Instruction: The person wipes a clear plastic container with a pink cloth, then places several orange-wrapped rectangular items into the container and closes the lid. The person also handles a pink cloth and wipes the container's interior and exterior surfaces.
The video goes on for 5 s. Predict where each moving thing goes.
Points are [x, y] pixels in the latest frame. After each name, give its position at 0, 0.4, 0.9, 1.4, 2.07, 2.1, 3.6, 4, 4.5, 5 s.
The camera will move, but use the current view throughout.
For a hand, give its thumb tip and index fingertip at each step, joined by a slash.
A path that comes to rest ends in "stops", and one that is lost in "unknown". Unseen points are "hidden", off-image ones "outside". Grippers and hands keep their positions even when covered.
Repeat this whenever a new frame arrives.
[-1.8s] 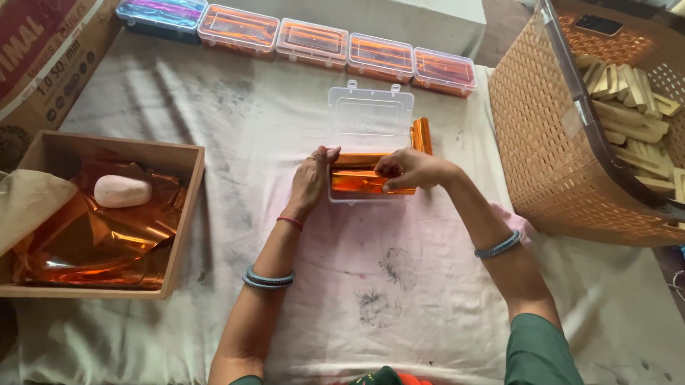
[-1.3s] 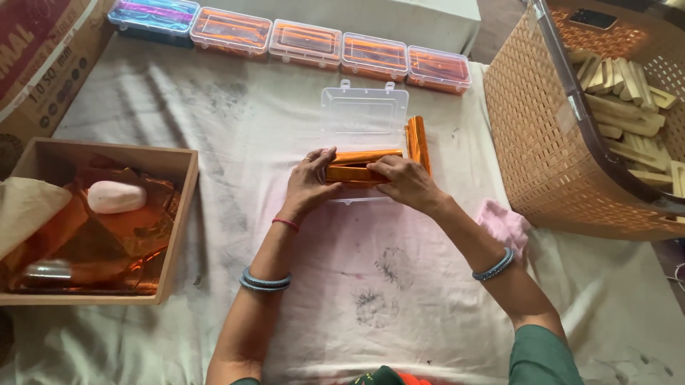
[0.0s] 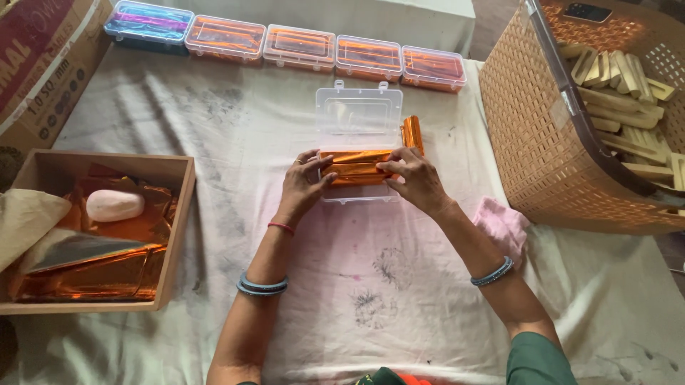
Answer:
orange foil-wrapped bar: [413, 143] [413, 143] [409, 146] [428, 154] [357, 184] [357, 184] [357, 186] [359, 185] stops
left hand: [336, 176]/[332, 158] [336, 174]/[330, 155] [335, 173]/[328, 154] [334, 173]/[327, 154] [327, 168]/[327, 153] [326, 169]/[327, 153] [329, 167]/[326, 154] [333, 172]/[330, 152] [354, 189]/[339, 177] [349, 178]/[332, 187]
right hand: [385, 181]/[380, 165] [431, 142]/[435, 139] [403, 149]/[413, 144] [438, 159]/[427, 149] [366, 190]/[356, 178] [366, 190]/[356, 178] [371, 194]/[353, 175] [373, 196]/[356, 179] [373, 193]/[359, 176] [369, 195]/[363, 169]

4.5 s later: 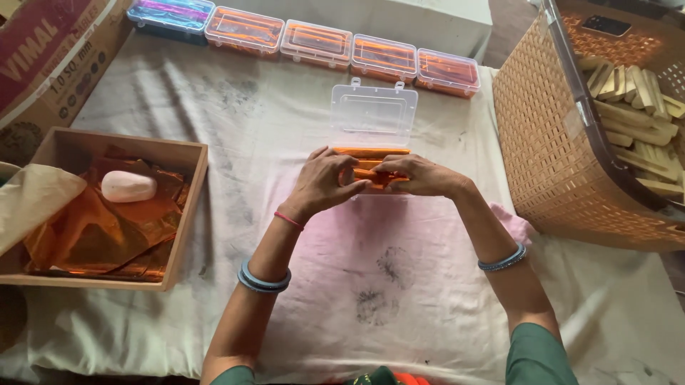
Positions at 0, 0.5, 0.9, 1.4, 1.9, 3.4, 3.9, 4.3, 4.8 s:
clear plastic container with hinged lid: [371, 145] [371, 145] [371, 145] [371, 145] [371, 145] [371, 147] [373, 151] [374, 152] [370, 166]
left hand: [369, 186]/[355, 173] [364, 175]/[346, 183] [367, 170]/[351, 182] [346, 153]/[337, 163] [342, 171]/[348, 157] [337, 157]/[333, 143] [340, 157]/[341, 145] [338, 156]/[342, 145] [308, 140]/[324, 139]
right hand: [387, 191]/[373, 173] [382, 193]/[378, 167] [359, 193]/[376, 173] [370, 185]/[372, 168] [368, 191]/[365, 177] [417, 168]/[419, 152] [403, 170]/[402, 159] [431, 136]/[430, 127] [435, 136]/[416, 137]

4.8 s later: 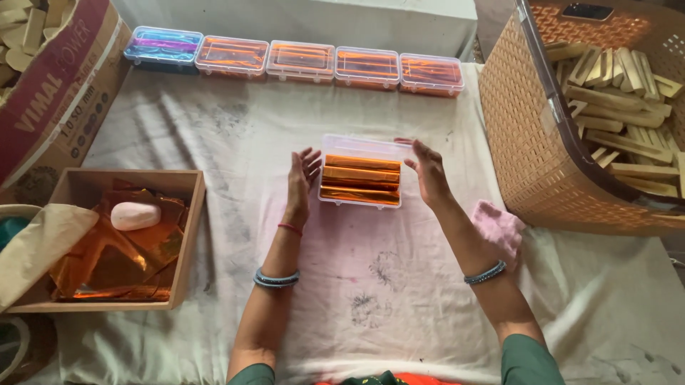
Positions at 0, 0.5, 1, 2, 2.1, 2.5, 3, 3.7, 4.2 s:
left hand: [298, 153]/[315, 149] [301, 155]/[314, 146] [326, 172]/[319, 154] [326, 173]/[316, 165] [325, 172]/[317, 164] [327, 170]/[319, 157] [338, 177]/[322, 152] [350, 193]/[325, 154] [350, 190]/[328, 155]
right hand: [420, 139]/[404, 140] [402, 180]/[399, 159] [388, 193]/[393, 163] [387, 188]/[392, 169] [387, 188]/[393, 168] [396, 183]/[403, 157] [401, 181]/[407, 156] stops

